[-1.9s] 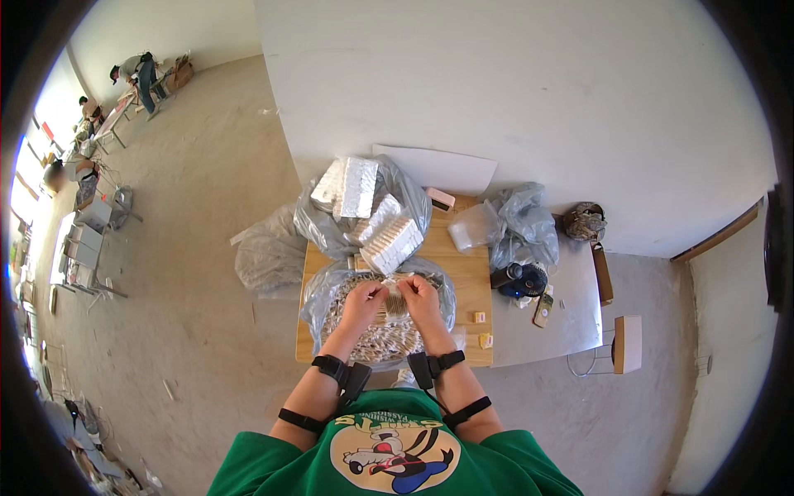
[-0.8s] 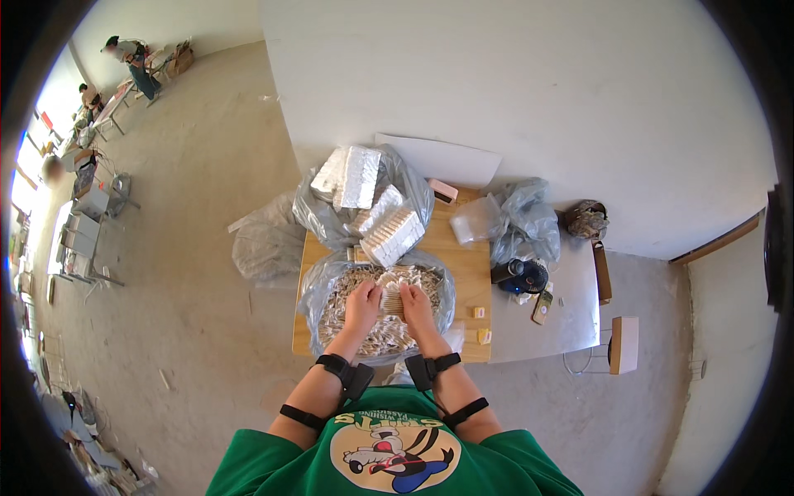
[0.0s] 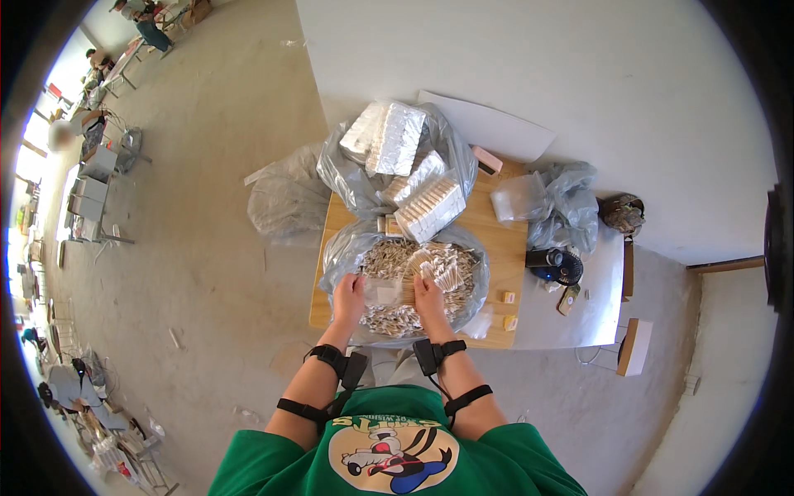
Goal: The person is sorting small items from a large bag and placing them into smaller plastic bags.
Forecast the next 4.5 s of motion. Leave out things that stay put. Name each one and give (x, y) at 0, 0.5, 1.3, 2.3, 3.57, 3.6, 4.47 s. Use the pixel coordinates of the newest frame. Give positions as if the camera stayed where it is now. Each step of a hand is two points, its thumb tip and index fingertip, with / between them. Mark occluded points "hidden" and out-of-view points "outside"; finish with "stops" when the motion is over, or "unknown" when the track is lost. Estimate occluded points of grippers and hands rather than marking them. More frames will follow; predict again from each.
small clear plastic bag: (382, 291) (368, 281) (403, 292) (469, 317) hidden hidden hidden
small yellow label card: hidden hidden hidden hidden (480, 302) (484, 303) (506, 319)
left hand: (362, 278)/(358, 283) (353, 268)/(350, 272) (389, 279)/(389, 286) (371, 312)/(364, 311) (464, 312)/(469, 313) (468, 314)/(472, 316) (376, 301)/(379, 291)
right hand: (416, 277)/(415, 286) (416, 265)/(416, 272) (451, 301)/(445, 303) (471, 318)/(478, 315) (477, 311)/(471, 311) (480, 311)/(475, 312) (506, 325)/(509, 321)

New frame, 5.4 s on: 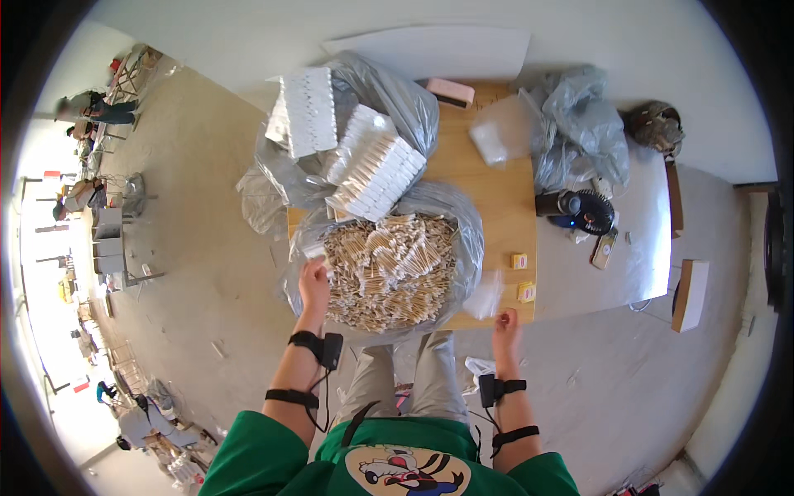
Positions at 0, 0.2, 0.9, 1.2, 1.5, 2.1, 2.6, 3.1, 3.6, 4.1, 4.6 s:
small clear plastic bag: (315, 254) (347, 266) (331, 283) (323, 295) (319, 287) (336, 287) (337, 292) (346, 279) (331, 289) (338, 294) (353, 297)
bunch of cotton swabs: (318, 258) (349, 271) (331, 299) (327, 310) (324, 303) (339, 296) (341, 302) (349, 282) (336, 297) (346, 298) (356, 299)
left hand: (323, 265)/(322, 257) (345, 275)/(346, 269) (326, 278)/(339, 292) (326, 283)/(329, 291) (327, 298)/(324, 297) (339, 303)/(334, 302) (338, 315)/(334, 313) (326, 286)/(325, 284) (342, 299)/(333, 294) (306, 276)/(303, 281) (327, 283)/(326, 291)
right hand: (498, 317)/(501, 312) (461, 300)/(461, 296) (336, 301)/(328, 294) (327, 305)/(321, 293) (334, 305)/(327, 289) (351, 302)/(352, 292) (357, 299)/(354, 291) (382, 284)/(377, 263) (340, 303)/(345, 293) (359, 284)/(358, 280) (370, 275)/(376, 278)

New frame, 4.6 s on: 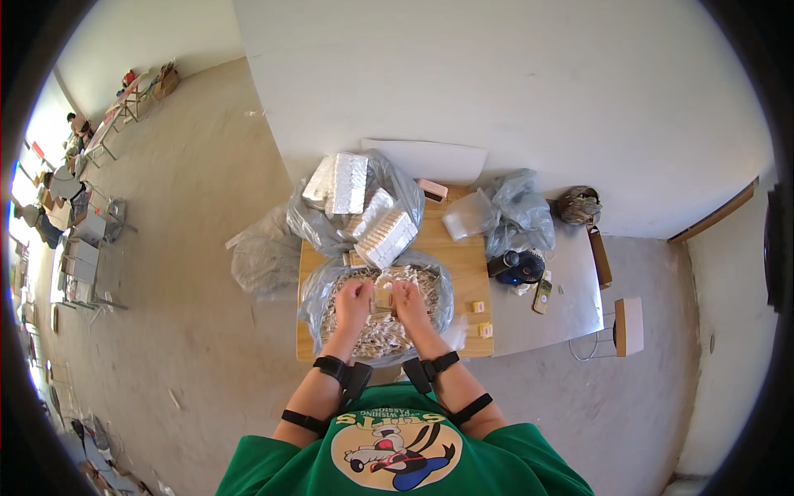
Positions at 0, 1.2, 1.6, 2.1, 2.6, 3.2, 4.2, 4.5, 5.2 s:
small clear plastic bag: (382, 298) (303, 317) (305, 332) (350, 327) (435, 338) (449, 335) hidden hidden hidden
bunch of cotton swabs: (385, 299) (376, 289) (372, 279) hidden hidden hidden hidden hidden hidden
small yellow label card: hidden hidden hidden hidden hidden hidden (442, 321) (483, 335) (485, 329)
left hand: (370, 283)/(364, 292) (302, 318)/(300, 329) (296, 327)/(296, 336) (335, 309)/(337, 320) (432, 324)/(424, 331) (338, 281)/(332, 283) (432, 323)/(431, 321) (426, 323)/(424, 320) (340, 268)/(332, 264)
right hand: (395, 283)/(395, 290) (381, 288)/(388, 286) (367, 283)/(371, 279) (420, 302)/(420, 303) (443, 342)/(444, 339) (455, 338)/(462, 333) (440, 325)/(440, 316) (478, 337)/(481, 342) (486, 347)/(488, 347)

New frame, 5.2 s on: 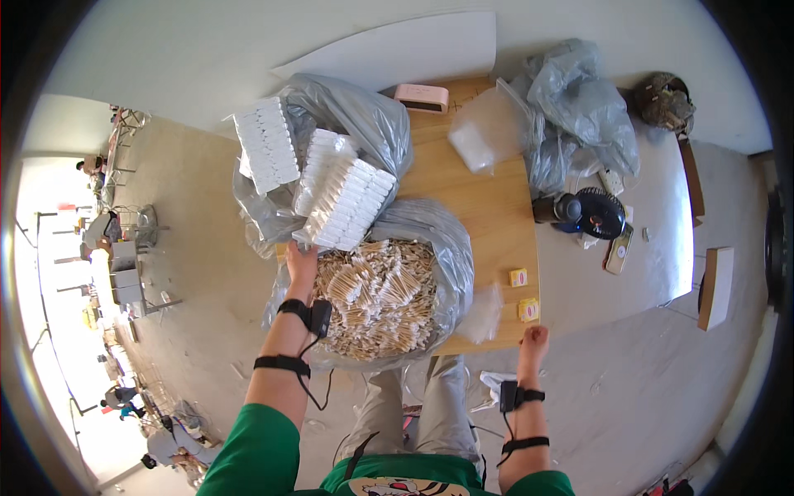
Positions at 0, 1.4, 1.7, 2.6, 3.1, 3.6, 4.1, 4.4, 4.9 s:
small clear plastic bag: hidden (298, 311) (279, 323) (280, 337) (280, 342) (291, 331) (278, 345) (282, 349) (293, 328)
bunch of cotton swabs: hidden (296, 315) (283, 329) hidden hidden (296, 333) (284, 352) (286, 353) (298, 329)
small yellow label card: hidden (295, 318) hidden hidden hidden (284, 331) (288, 329) (290, 328) (294, 327)
small clear plastic bag: hidden (285, 309) (284, 356) (284, 367) (287, 379) (282, 375) (285, 382) (287, 377) (289, 369)
bunch of cotton swabs: hidden (285, 312) (284, 358) (283, 369) (287, 380) (280, 375) (283, 381) (285, 375) (287, 369)
left hand: (309, 246)/(300, 241) (254, 303)/(271, 301) (258, 309)/(285, 322) (278, 340)/(281, 337) (281, 353)/(282, 347) (260, 333)/(273, 324) (278, 350)/(274, 337) (269, 337)/(272, 334) (268, 328)/(270, 329)
right hand: (528, 329)/(531, 330) (307, 309)/(311, 298) (283, 324)/(285, 321) (285, 344)/(280, 333) (287, 343)/(283, 335) (311, 336)/(304, 325) (274, 340)/(278, 330) (268, 330)/(275, 321) (305, 316)/(317, 315)

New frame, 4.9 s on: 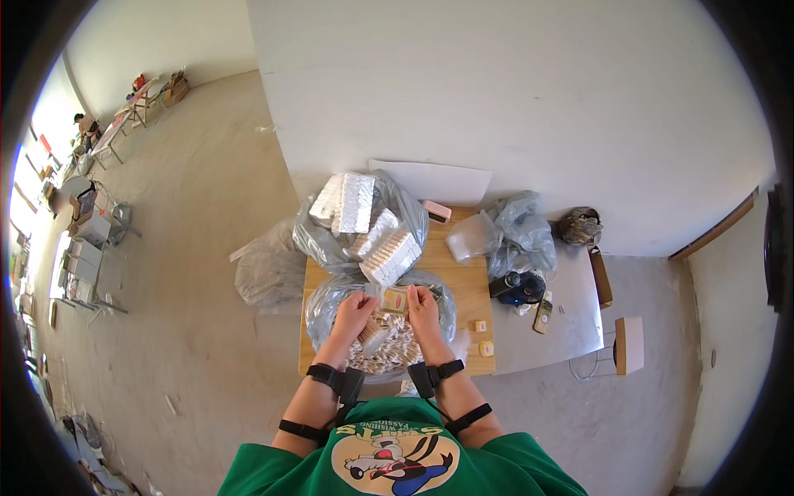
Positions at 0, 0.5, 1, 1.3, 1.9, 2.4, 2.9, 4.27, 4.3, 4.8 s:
small clear plastic bag: (392, 300) (387, 303) (349, 330) (340, 340) (341, 339) (391, 342) (424, 351) hidden hidden hidden
bunch of cotton swabs: (396, 300) (394, 304) (415, 322) (419, 310) (430, 300) hidden hidden hidden hidden hidden
small yellow label card: (393, 299) (397, 304) (413, 322) (414, 310) (451, 335) (479, 354) (477, 352) (485, 348) stops
small clear plastic bag: (372, 334) (366, 337) (342, 355) (329, 362) (330, 358) (378, 362) (413, 370) (431, 338) (431, 337) (420, 317)
bunch of cotton swabs: (371, 334) (365, 337) (341, 355) (328, 363) (329, 358) (377, 362) (413, 370) (430, 339) (431, 338) (420, 323)
left hand: (373, 299)/(368, 303) (372, 298)/(372, 304) (338, 324)/(340, 331) (329, 336)/(332, 343) (333, 332)/(334, 339) (387, 336)/(384, 343) (422, 345)/(420, 350) (418, 320)/(420, 327) stops
right hand: (411, 288)/(407, 295) (409, 291)/(407, 298) (418, 316)/(418, 319) (421, 310)/(431, 307) (427, 304)/(428, 303) (482, 360)/(482, 357) (476, 357)/(474, 357) (443, 340)/(442, 343) (442, 339)/(443, 342) (430, 323)/(428, 316)

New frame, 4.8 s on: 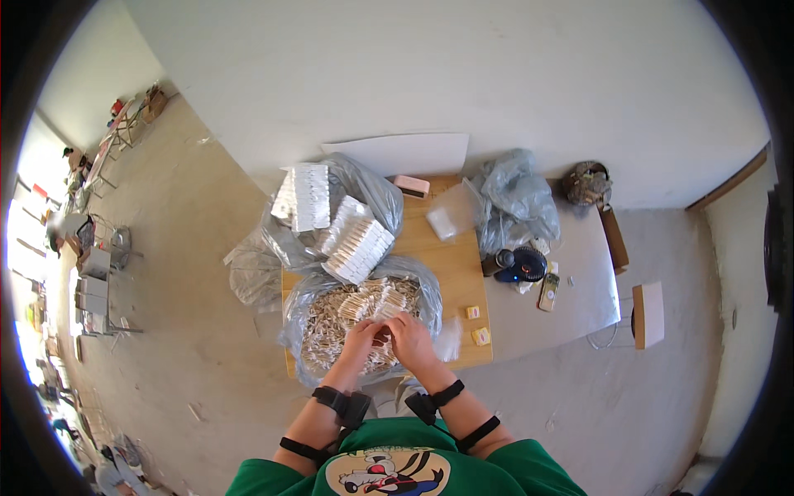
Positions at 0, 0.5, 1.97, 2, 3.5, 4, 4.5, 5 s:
small clear plastic bag: (383, 324) (342, 314) (333, 307) (337, 308) (341, 314) (333, 316) (328, 322) (296, 329)
bunch of cotton swabs: (383, 331) (343, 325) (333, 310) (337, 311) (345, 315) (340, 317) stops
left hand: (379, 323)/(385, 328) (342, 318)/(342, 323) (317, 314)/(317, 311) (318, 314)/(317, 312) (319, 302)/(318, 311) (311, 305)/(312, 317) (319, 320)/(313, 319) (291, 330)/(284, 325)
right hand: (393, 331)/(389, 323) (346, 322)/(344, 313) (357, 302)/(354, 297) (360, 299)/(357, 294) (357, 297)/(362, 300) (352, 299)/(358, 305) (341, 306)/(346, 312) (347, 309)/(351, 316)

